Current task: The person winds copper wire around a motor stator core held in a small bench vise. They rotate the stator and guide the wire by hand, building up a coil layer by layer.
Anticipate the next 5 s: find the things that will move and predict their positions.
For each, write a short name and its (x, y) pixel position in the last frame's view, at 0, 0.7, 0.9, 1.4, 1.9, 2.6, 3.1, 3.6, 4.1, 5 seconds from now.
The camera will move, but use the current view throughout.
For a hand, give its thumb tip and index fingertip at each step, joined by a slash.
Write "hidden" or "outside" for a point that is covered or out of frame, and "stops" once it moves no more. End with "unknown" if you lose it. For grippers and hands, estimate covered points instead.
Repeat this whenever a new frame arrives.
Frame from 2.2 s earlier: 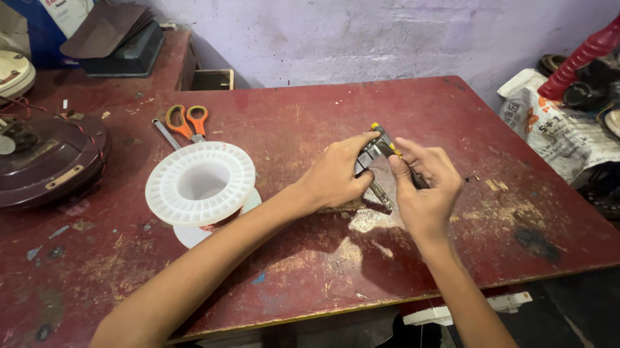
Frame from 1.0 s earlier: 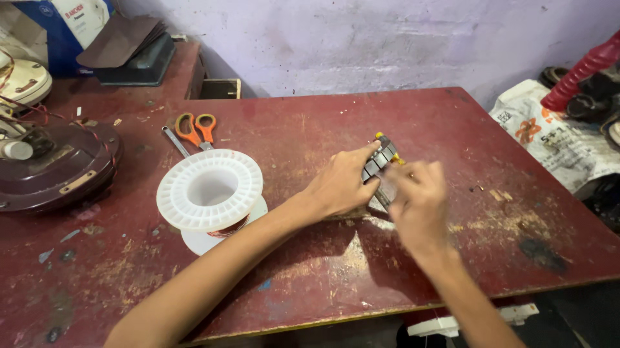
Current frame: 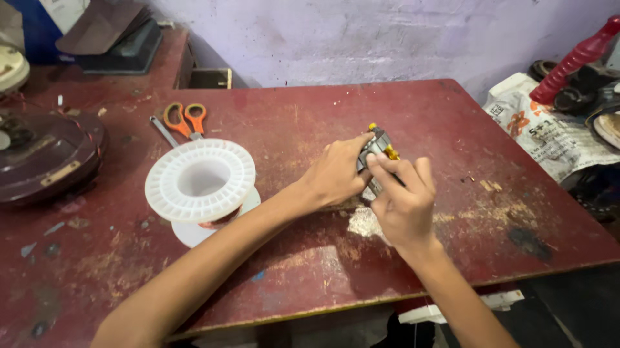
metal motor stator core with shaft: (369, 155) (374, 157) (371, 155) (364, 155) (362, 157) (364, 155) (362, 155) (363, 157) (365, 159) (357, 170)
thin copper wire strand: (371, 159) (367, 167) (374, 153) (392, 139) (388, 138) (393, 133) (385, 132) (391, 137) (388, 134) (381, 153)
left hand: (375, 163)/(377, 132) (372, 166)/(382, 137) (375, 164)/(379, 131) (353, 175)/(349, 135) (351, 179)/(343, 141) (354, 177)/(340, 164) (353, 177)/(340, 168) (353, 177)/(342, 170) (353, 183)/(334, 175) (359, 181)/(361, 146)
right hand: (390, 167)/(372, 145) (388, 172)/(367, 152) (393, 168)/(374, 150) (408, 162)/(392, 138) (403, 151)/(388, 143) (412, 156)/(395, 136) (402, 155)/(381, 137) (405, 153)/(389, 140) (403, 154)/(388, 134) (398, 157)/(380, 148)

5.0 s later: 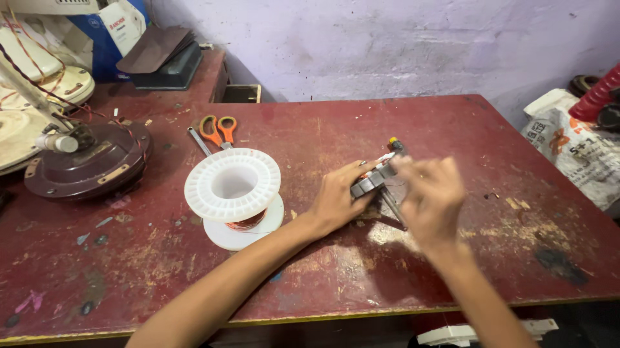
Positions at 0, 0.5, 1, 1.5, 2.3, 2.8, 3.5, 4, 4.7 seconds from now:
thin copper wire strand: (396, 162) (394, 154) (374, 167) (383, 176) (375, 164) (384, 173) (381, 172) (374, 165) (379, 165)
right hand: (413, 167)/(395, 158) (407, 169)/(390, 152) (394, 199)/(378, 173) (397, 193)/(380, 165) (394, 198)/(377, 169) (398, 195)/(382, 163) (394, 196)/(380, 164) (389, 202)/(375, 169) (395, 197)/(379, 164)

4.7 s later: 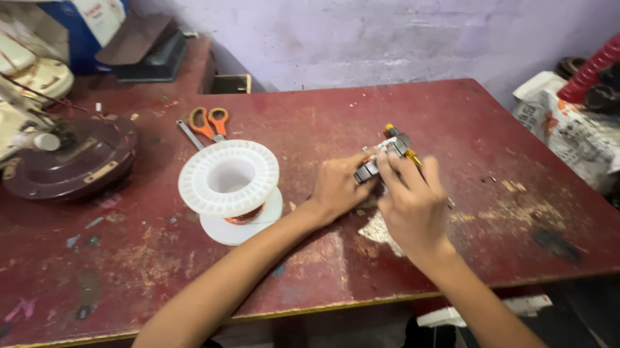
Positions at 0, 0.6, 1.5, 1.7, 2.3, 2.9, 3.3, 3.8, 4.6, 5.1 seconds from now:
thin copper wire strand: (382, 155) (385, 165) (381, 162) (373, 150) (383, 161) (381, 155) (384, 162) (375, 145) (405, 166) (401, 165)
right hand: (398, 187)/(382, 154) (398, 183)/(381, 153) (396, 183)/(377, 151) (392, 186)/(377, 159) (399, 183)/(383, 153) (400, 188)/(384, 159) (397, 179)/(380, 153) (394, 176)/(378, 147) (451, 118)/(442, 109) (416, 152)/(401, 134)

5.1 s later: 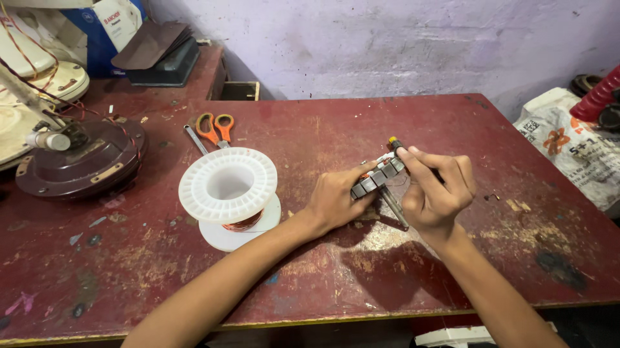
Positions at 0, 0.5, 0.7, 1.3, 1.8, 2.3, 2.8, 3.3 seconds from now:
thin copper wire strand: (402, 178) (397, 182) (398, 166) (390, 165) (391, 172) (389, 165) (390, 162) (393, 166)
right hand: (418, 166)/(403, 147) (417, 179)/(393, 154) (424, 181)/(400, 159) (417, 190)/(393, 166) stops

